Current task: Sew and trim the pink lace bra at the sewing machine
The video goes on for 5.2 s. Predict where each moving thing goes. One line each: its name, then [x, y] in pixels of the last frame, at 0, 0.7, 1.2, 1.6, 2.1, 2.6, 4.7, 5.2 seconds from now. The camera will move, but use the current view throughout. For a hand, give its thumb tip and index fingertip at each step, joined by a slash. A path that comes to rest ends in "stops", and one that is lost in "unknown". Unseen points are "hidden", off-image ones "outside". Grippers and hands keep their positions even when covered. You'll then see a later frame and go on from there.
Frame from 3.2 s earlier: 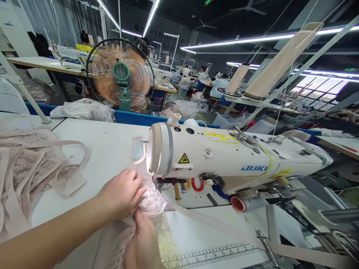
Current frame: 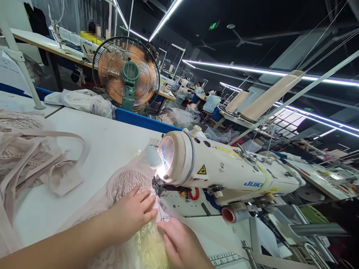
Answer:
pink lace bra: [125, 199] [126, 196] [123, 199] [121, 199] [121, 199] [120, 201] [118, 200] [117, 200]
left hand: [142, 225]/[157, 211] [143, 222]/[155, 210] [145, 213]/[155, 205] [146, 203]/[154, 200] [147, 198]/[152, 197] [145, 194]/[153, 190] [135, 175]/[139, 179] [135, 177]/[140, 179]
right hand: [169, 235]/[157, 230] [169, 228]/[159, 226] [169, 232]/[159, 231] [170, 230]/[158, 225] stops

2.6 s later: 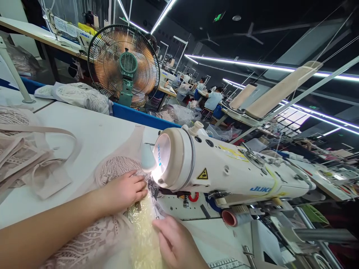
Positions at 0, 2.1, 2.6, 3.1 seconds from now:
pink lace bra: [112, 203] [110, 202] [109, 201] [90, 204]
red and orange handled scissors: [191, 197] hidden hidden [194, 206]
left hand: [140, 196]/[148, 192] [130, 175]/[135, 179] [130, 176]/[135, 179] [112, 203]/[117, 184]

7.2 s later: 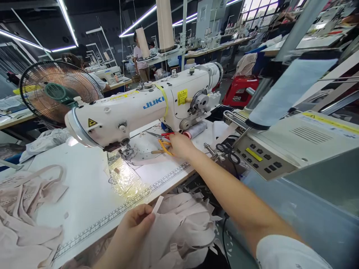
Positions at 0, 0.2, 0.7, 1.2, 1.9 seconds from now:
pink lace bra: [174, 230] [168, 235] [167, 239] [165, 246] [170, 249]
red and orange handled scissors: [163, 139] [189, 197] [183, 240] [188, 241] [195, 253]
left hand: [158, 212]/[153, 222] [156, 212]/[151, 222] [161, 221]/[154, 232] [159, 221]/[153, 231] [160, 221]/[158, 227]
right hand: [167, 148]/[170, 145] [184, 209]/[186, 198] outside/[197, 254] outside/[203, 248] outside/[198, 264]

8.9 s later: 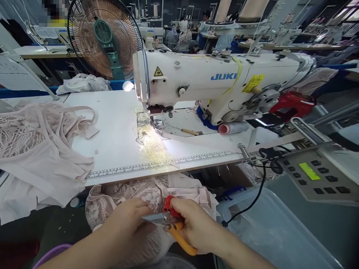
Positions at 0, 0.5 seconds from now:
left hand: [149, 221]/[149, 231] [156, 216]/[157, 230]
right hand: [170, 229]/[175, 225] [177, 225]/[177, 225]

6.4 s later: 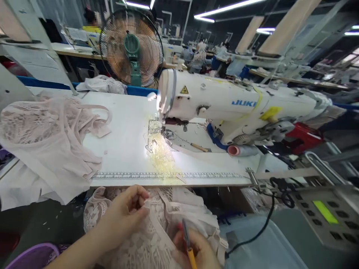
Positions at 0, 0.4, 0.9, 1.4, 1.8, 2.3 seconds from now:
pink lace bra: [154, 232] [156, 238] [155, 233] [152, 235] [153, 242] [162, 233]
red and orange handled scissors: hidden [190, 258] [192, 227] [182, 216] [183, 217] [189, 222]
left hand: [149, 210]/[146, 203] [151, 210]/[141, 197] [156, 216]/[160, 203] [150, 227]/[153, 215] [158, 225]/[148, 233] [161, 226]/[150, 229]

